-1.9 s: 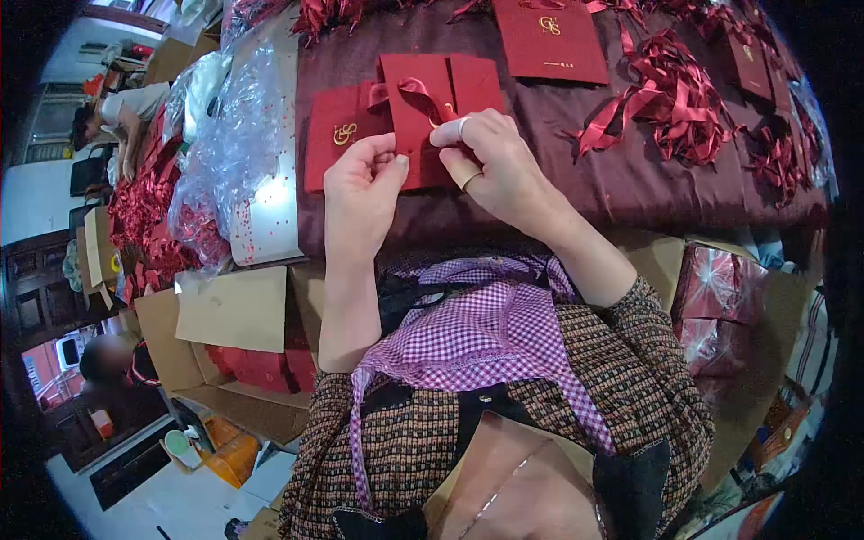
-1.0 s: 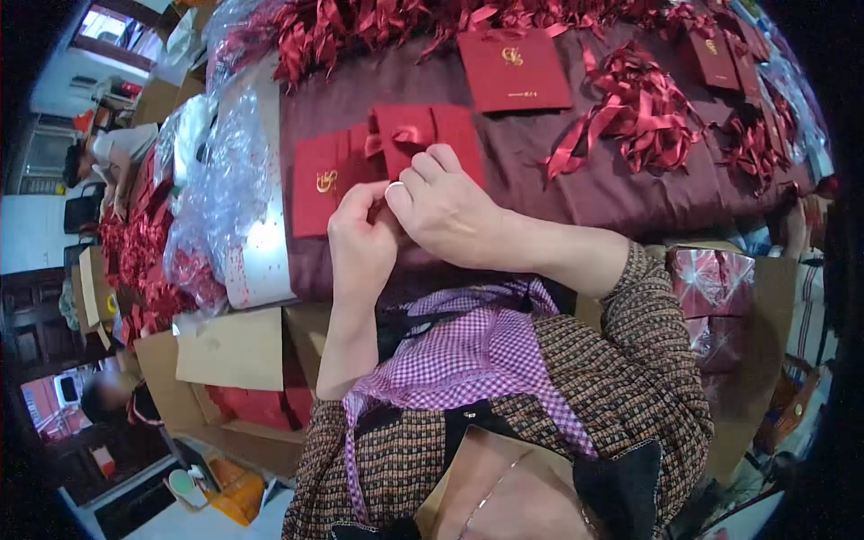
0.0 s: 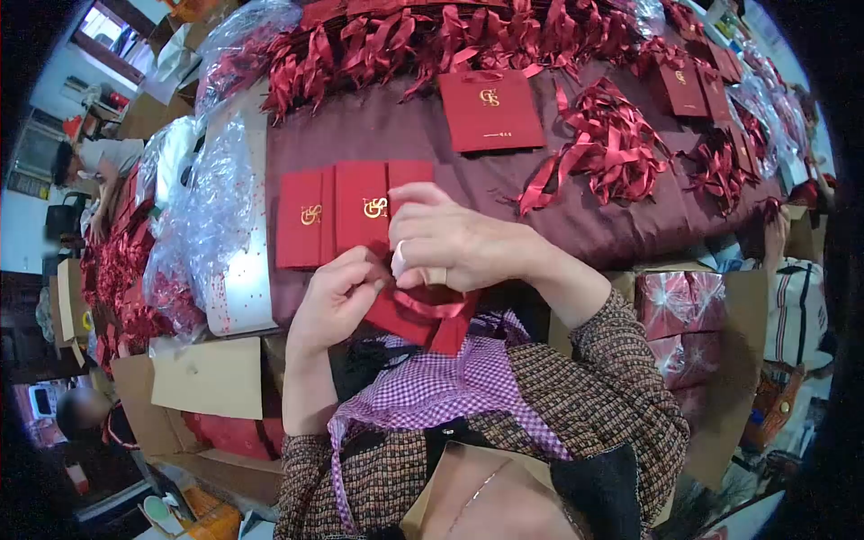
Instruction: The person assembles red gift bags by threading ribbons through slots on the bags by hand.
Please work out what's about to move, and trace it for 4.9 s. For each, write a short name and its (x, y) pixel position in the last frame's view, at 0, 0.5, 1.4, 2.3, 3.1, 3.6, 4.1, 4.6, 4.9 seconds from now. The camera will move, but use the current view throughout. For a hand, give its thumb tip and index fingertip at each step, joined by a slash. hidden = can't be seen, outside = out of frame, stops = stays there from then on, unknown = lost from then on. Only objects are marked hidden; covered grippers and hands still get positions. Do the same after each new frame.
red gift bag with gold logo: (425, 308) (417, 310) (400, 249) (406, 264) (415, 275) (420, 264) (424, 276) (432, 258) (420, 250)
red satin ribbon: (429, 305) (374, 277) (327, 214) (333, 215) (343, 223) (345, 219) (350, 211) (373, 206) (363, 202)
red satin ribbon: (539, 181) (539, 181) (534, 186) (496, 179) (510, 201) (514, 195) (480, 238) (458, 251) (449, 248)
left hand: (375, 284)/(377, 282) (337, 238)/(339, 220) (354, 237)/(352, 230) (367, 235)/(362, 221) (375, 239)/(377, 219) (377, 240)/(378, 222) (379, 235)/(378, 232) (382, 258)/(372, 244) (371, 251)/(363, 246)
right hand: (407, 287)/(410, 275) (408, 283)/(412, 269) (531, 216)/(518, 206) (395, 223)/(391, 213) (400, 227)/(403, 222) (405, 230)/(410, 222) (408, 215)/(400, 210) (420, 195)/(412, 188) (472, 192)/(464, 176)

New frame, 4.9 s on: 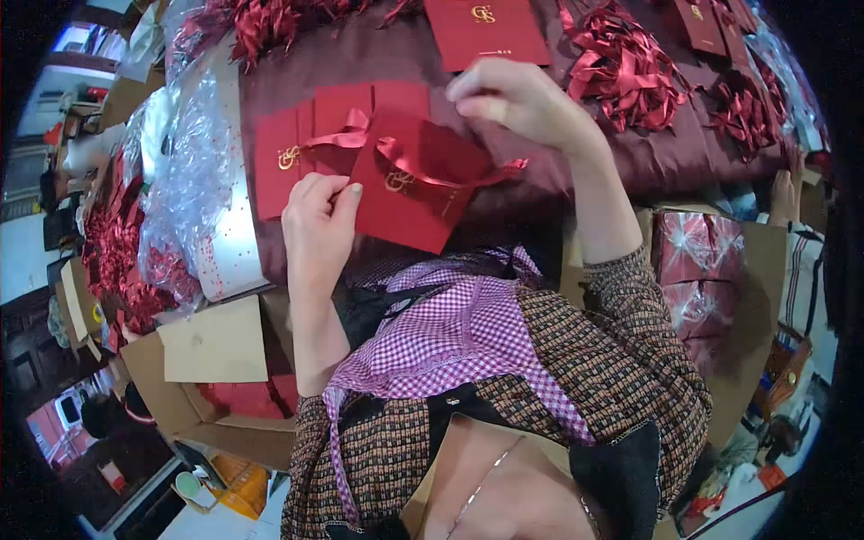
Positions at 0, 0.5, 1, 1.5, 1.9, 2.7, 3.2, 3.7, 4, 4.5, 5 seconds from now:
red gift bag with gold logo: (412, 182) (407, 156) (396, 140) (405, 135) (408, 127) (407, 123) (412, 123) (437, 121) (449, 112) (437, 137) (438, 135)
red satin ribbon: (340, 135) (324, 134) (312, 139) (323, 137) (326, 135) (328, 136) (334, 133) (352, 125) (363, 119) (348, 151) (352, 143)
red satin ribbon: (445, 178) (453, 126) (428, 107) (388, 132) (386, 125) (384, 121) (389, 119) (390, 125) (401, 122) (392, 138) (388, 142)
left hand: (354, 189)/(345, 184) (349, 166)/(345, 164) (339, 165)/(344, 154) (353, 173)/(354, 153) (358, 172)/(357, 155) (369, 168)/(362, 158) (367, 176)/(364, 157) (375, 174)/(374, 162) (386, 168)/(382, 160) (376, 194)/(374, 192) (381, 199)/(380, 190)
right hand: (467, 113)/(457, 94) (533, 132)/(530, 127) (516, 142)/(508, 115) (430, 179)/(418, 169) (393, 188)/(402, 181) (391, 178)/(401, 175) (399, 177)/(410, 172) (410, 181)/(418, 175) (422, 180)/(430, 174) (396, 219)/(410, 209) (402, 211)/(417, 201)

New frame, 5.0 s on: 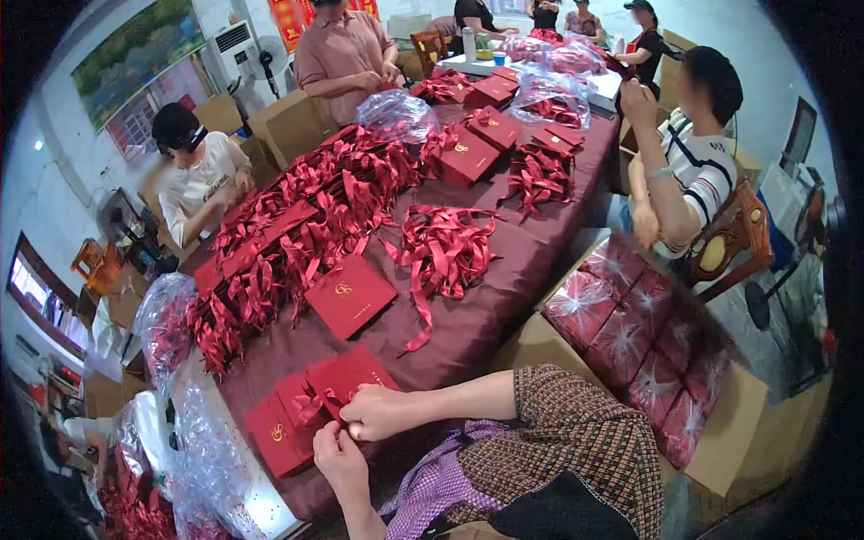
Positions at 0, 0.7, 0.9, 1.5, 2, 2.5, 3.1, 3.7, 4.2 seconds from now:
red gift bag with gold logo: (351, 382) (337, 393) (356, 414) (365, 419) (347, 412) (318, 362) (345, 296) stops
red gift bag with gold logo: hidden hidden (277, 364) (277, 364) (277, 364) (277, 364) (277, 364) (310, 388) (297, 401)
red satin ribbon: (308, 406) (301, 403) (299, 402) (307, 426) (283, 405) hidden hidden hidden hidden
red satin ribbon: (331, 400) (327, 395) (323, 395) (311, 397) (302, 398) (311, 340) (325, 277) stops
red satin ribbon: (424, 333) (424, 333) (424, 333) (424, 333) (424, 333) (424, 333) (424, 333) (418, 341) (389, 318)
left hand: (340, 430)/(337, 426) (329, 434)/(326, 428) (333, 439)/(330, 429) (256, 454)/(257, 448) (314, 422)/(317, 407) (284, 423)/(292, 410) (279, 426)/(269, 426) (299, 395)/(284, 397) (296, 408)/(286, 401)
right hand: (355, 432)/(361, 423) (352, 431)/(357, 420) (339, 426)/(316, 409) (337, 411)/(341, 408) (309, 398)/(293, 378) (355, 350)/(322, 348) (367, 323)/(352, 298) (410, 356)/(403, 343) (343, 376)/(335, 365)

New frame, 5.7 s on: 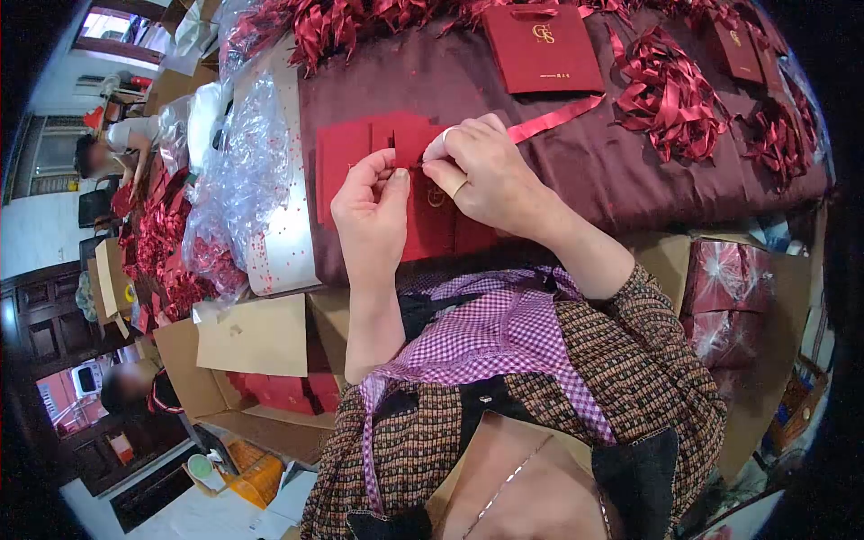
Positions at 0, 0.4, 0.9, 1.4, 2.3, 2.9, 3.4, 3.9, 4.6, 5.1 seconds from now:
red gift bag with gold logo: (445, 209) (447, 218) (456, 212) (468, 229) (491, 203) (466, 194) (451, 178) (448, 155) (453, 156) (457, 145)
red satin ribbon: (547, 121) (542, 122) (545, 120) (561, 121) (418, 155) (511, 142) (595, 163) (465, 109) (441, 125) (448, 122)
left hand: (403, 172)/(394, 150) (402, 178)/(397, 157) (407, 180)/(408, 160) (417, 185)/(420, 182) (426, 196)/(421, 182) (400, 186)/(396, 182) (397, 165)/(388, 164) (394, 168)/(391, 158) (408, 193)/(406, 167) (410, 190)/(404, 173)
right hand: (430, 169)/(441, 164) (428, 168)/(437, 164) (437, 171)/(444, 164) (445, 164)/(429, 157) (467, 135)/(461, 127) (560, 166)/(563, 158) (632, 175)/(609, 152) (506, 181)/(511, 163) (433, 187)/(442, 174) (437, 185)/(439, 179)

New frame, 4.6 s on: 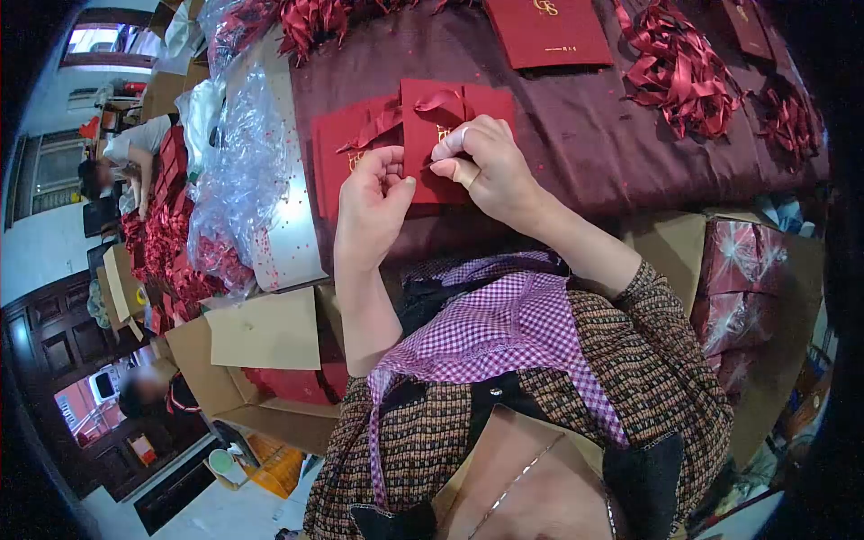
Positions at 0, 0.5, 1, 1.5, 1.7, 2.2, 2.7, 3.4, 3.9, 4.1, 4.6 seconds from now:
red gift bag with gold logo: (456, 138) (461, 126) (455, 120) (455, 119) (460, 119) (453, 128) (490, 204) (476, 182) (442, 136) stops
red satin ribbon: (441, 105) (449, 102) (445, 99) (444, 101) (446, 101) (441, 108) (408, 139) (387, 174) (368, 124) stops
left hand: (410, 179)/(406, 152) (412, 177)/(405, 159) (418, 176)/(411, 163) (417, 178)/(412, 165) (420, 180)/(415, 169) (425, 182)/(425, 165) (432, 195)/(434, 185) (306, 171)/(300, 152) (79, 458)/(22, 267) unknown
right hand: (436, 172)/(445, 158) (441, 170)/(442, 164) (439, 174)/(448, 168) (439, 172)/(446, 167) (443, 173)/(445, 172) (448, 175)/(461, 167) (458, 170)/(435, 161) (466, 150)/(464, 145) unknown

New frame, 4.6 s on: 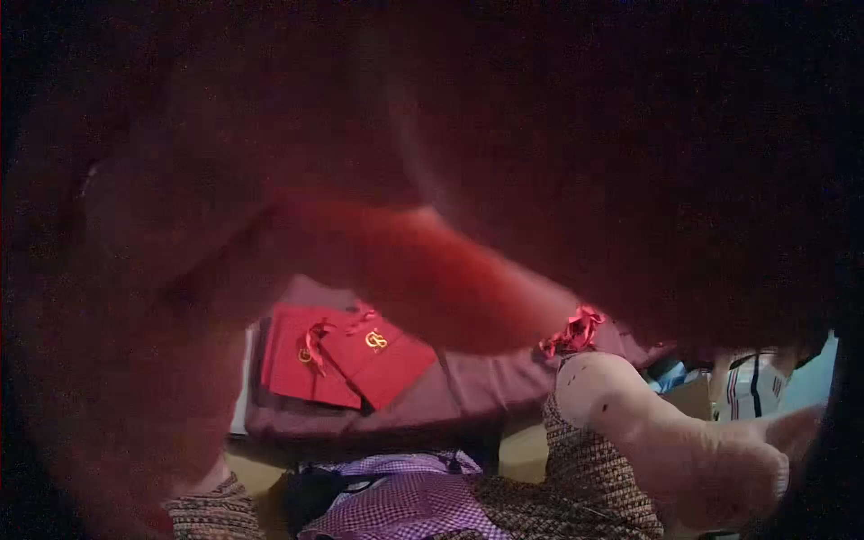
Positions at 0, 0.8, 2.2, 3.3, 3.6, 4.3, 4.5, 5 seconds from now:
red gift bag with gold logo: (379, 354) (379, 354) (379, 354) (384, 333) (440, 314) (401, 367) (414, 369) (384, 366)
red satin ribbon: (337, 331) (337, 331) (337, 331) (372, 305) (371, 301) (344, 354) (338, 368) (323, 400)
left hand: (494, 353)/(475, 167) (513, 274)/(493, 203) (330, 253)/(340, 239) (341, 337)/(345, 316) (368, 362)/(375, 340) (351, 339)/(344, 334) (364, 348)/(361, 344) (345, 345)/(344, 340)

